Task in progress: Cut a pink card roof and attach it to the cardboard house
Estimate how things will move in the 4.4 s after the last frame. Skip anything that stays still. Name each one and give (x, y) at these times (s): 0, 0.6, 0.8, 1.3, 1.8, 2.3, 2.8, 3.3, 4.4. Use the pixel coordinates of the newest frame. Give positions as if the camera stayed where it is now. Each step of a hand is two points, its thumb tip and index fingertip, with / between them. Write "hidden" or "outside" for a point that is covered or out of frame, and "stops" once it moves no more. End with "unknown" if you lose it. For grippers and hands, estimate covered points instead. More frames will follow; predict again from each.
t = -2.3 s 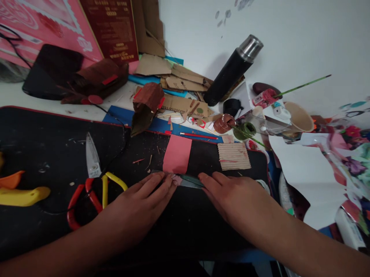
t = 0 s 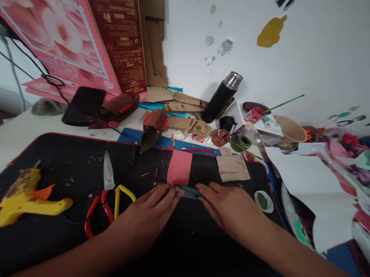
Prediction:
right hand: (204, 197)/(195, 188) (212, 198)/(196, 189) (212, 196)/(197, 188) (218, 196)/(198, 187) (218, 198)/(201, 188) (213, 196)/(204, 188) (209, 197)/(199, 189) (209, 196)/(201, 189) (212, 195)/(202, 189)

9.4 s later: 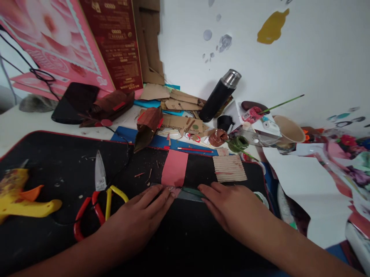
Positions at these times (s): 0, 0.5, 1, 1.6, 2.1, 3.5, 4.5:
right hand: (208, 198)/(200, 191) (209, 199)/(199, 190) (207, 200)/(197, 190) (207, 199)/(197, 189) (207, 198)/(197, 188) (208, 199)/(198, 189) (205, 205)/(196, 194)

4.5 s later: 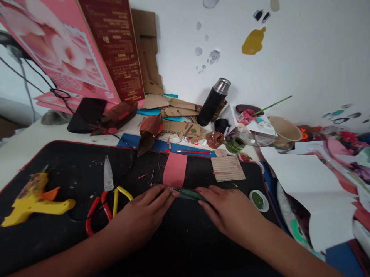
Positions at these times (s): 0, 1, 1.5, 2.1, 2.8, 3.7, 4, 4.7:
right hand: (203, 202)/(195, 193) (204, 197)/(195, 187) (204, 195)/(196, 186) (205, 197)/(197, 188) (206, 198)/(198, 189) (205, 195)/(199, 191) stops

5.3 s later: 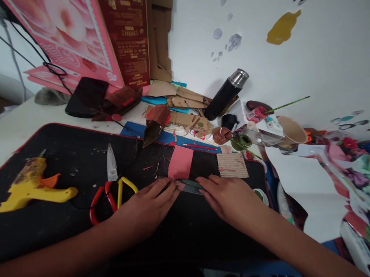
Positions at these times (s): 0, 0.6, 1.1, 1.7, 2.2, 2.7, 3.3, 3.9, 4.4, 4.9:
right hand: (204, 189)/(197, 182) (206, 189)/(198, 184) (209, 189)/(198, 183) (211, 191)/(200, 183) (209, 191)/(200, 181) (203, 188)/(197, 181) (207, 189)/(198, 183) (214, 188)/(205, 185) (215, 189)/(206, 186) (215, 189)/(207, 188)

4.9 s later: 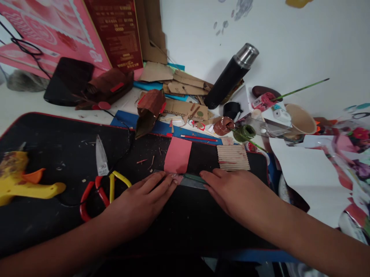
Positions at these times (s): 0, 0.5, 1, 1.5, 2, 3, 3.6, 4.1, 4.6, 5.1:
dark green utility knife: (198, 178) (195, 179) (201, 175) (198, 179) (197, 179) (196, 179) (195, 172) (184, 153) (196, 149) (203, 146)
metal ruler: (188, 182) (188, 182) (189, 181) (188, 182) (188, 182) (188, 183) (188, 183) (188, 198) (189, 199) (188, 202)
left hand: (155, 198)/(178, 182) (155, 198)/(178, 183) (155, 198)/(177, 183) (156, 197)/(178, 183) (155, 198)/(177, 183) (155, 198)/(177, 183) (155, 201)/(177, 185) (158, 199)/(176, 191) (170, 178)/(170, 176) (173, 173)/(171, 169)
right hand: (214, 183)/(206, 182) (216, 184)/(204, 181) (216, 182)/(206, 176) (209, 183)/(203, 179) (209, 184)/(203, 179) (213, 184)/(204, 181) (200, 177)/(193, 169) (185, 160)/(182, 162) (197, 155)/(192, 154) (204, 153)/(198, 151)

